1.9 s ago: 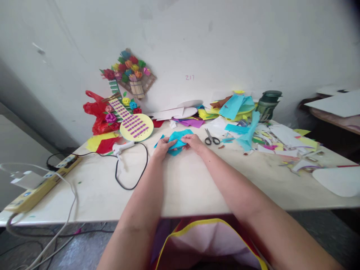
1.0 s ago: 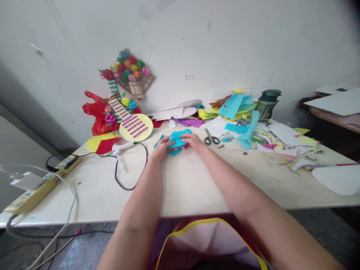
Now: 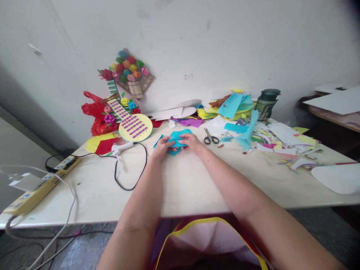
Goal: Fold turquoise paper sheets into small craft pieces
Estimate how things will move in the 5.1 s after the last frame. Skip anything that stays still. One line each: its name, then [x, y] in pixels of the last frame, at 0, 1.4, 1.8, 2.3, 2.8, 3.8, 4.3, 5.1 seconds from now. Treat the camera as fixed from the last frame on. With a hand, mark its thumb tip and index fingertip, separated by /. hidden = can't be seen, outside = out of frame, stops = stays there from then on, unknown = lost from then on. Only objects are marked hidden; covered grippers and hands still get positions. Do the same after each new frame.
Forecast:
left hand: [176, 142]/[174, 141] [169, 138]/[172, 138] [171, 135]/[173, 142] [175, 139]/[171, 145] stops

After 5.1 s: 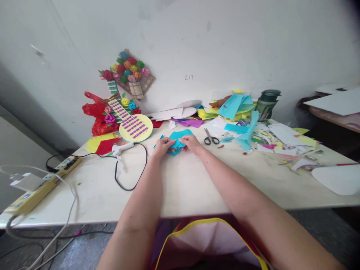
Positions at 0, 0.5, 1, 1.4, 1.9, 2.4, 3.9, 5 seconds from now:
left hand: [177, 140]/[173, 145] [177, 141]/[173, 145] [176, 138]/[173, 142] [178, 140]/[174, 141] [177, 140]/[173, 140] [177, 141]/[173, 141] [174, 142]/[173, 140] [169, 139]/[173, 139]

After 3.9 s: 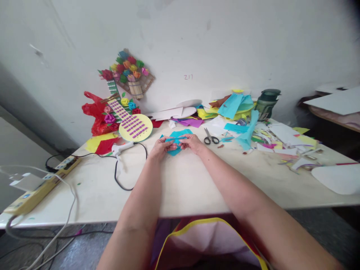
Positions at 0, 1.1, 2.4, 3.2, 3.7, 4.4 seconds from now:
right hand: [179, 141]/[178, 138] [181, 140]/[179, 139] [178, 139]/[177, 140] [181, 139]/[178, 138] [184, 136]/[182, 136] [179, 138]/[183, 140]

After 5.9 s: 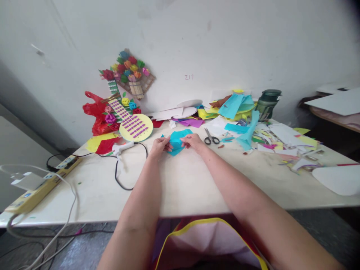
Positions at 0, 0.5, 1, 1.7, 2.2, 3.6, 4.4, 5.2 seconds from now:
left hand: [171, 136]/[169, 144] [169, 140]/[171, 137] [173, 135]/[175, 140] [169, 134]/[169, 138] stops
right hand: [178, 139]/[184, 142] [181, 138]/[185, 141] [179, 136]/[182, 140] [180, 139]/[179, 136] [180, 138]/[178, 137] [180, 138]/[181, 140] [183, 138]/[182, 141] [181, 140]/[180, 138]

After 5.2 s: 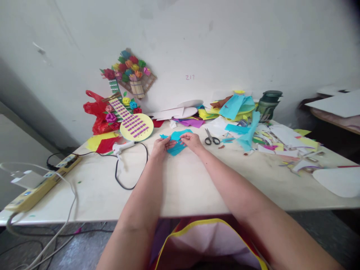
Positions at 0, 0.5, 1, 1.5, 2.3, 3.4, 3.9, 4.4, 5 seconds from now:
left hand: [171, 137]/[172, 139] [172, 136]/[173, 139] [174, 136]/[173, 140] [174, 136]/[174, 141] [179, 139]/[176, 145] [176, 139]/[177, 142] [175, 138]/[175, 143] [175, 138]/[175, 144] [171, 137]/[172, 138]
right hand: [182, 140]/[180, 138] [183, 138]/[182, 137] [179, 138]/[182, 140] [180, 138]/[183, 139] [179, 142]/[181, 145] [178, 141]/[179, 145] stops

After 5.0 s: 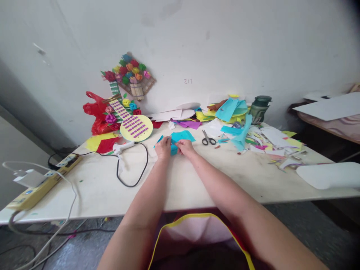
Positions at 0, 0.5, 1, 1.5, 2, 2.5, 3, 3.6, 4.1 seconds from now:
turquoise paper piece: [173, 143] [173, 138] [173, 136] [168, 134] [165, 133] [153, 137] [155, 142] [153, 143] [152, 145]
left hand: [170, 137]/[171, 139] [175, 138]/[172, 143] [175, 138]/[173, 142] [172, 136]/[169, 140] [166, 137]/[165, 135] [151, 142]/[151, 137] [154, 143]/[153, 140] [164, 141]/[164, 137] [173, 146]/[173, 142]

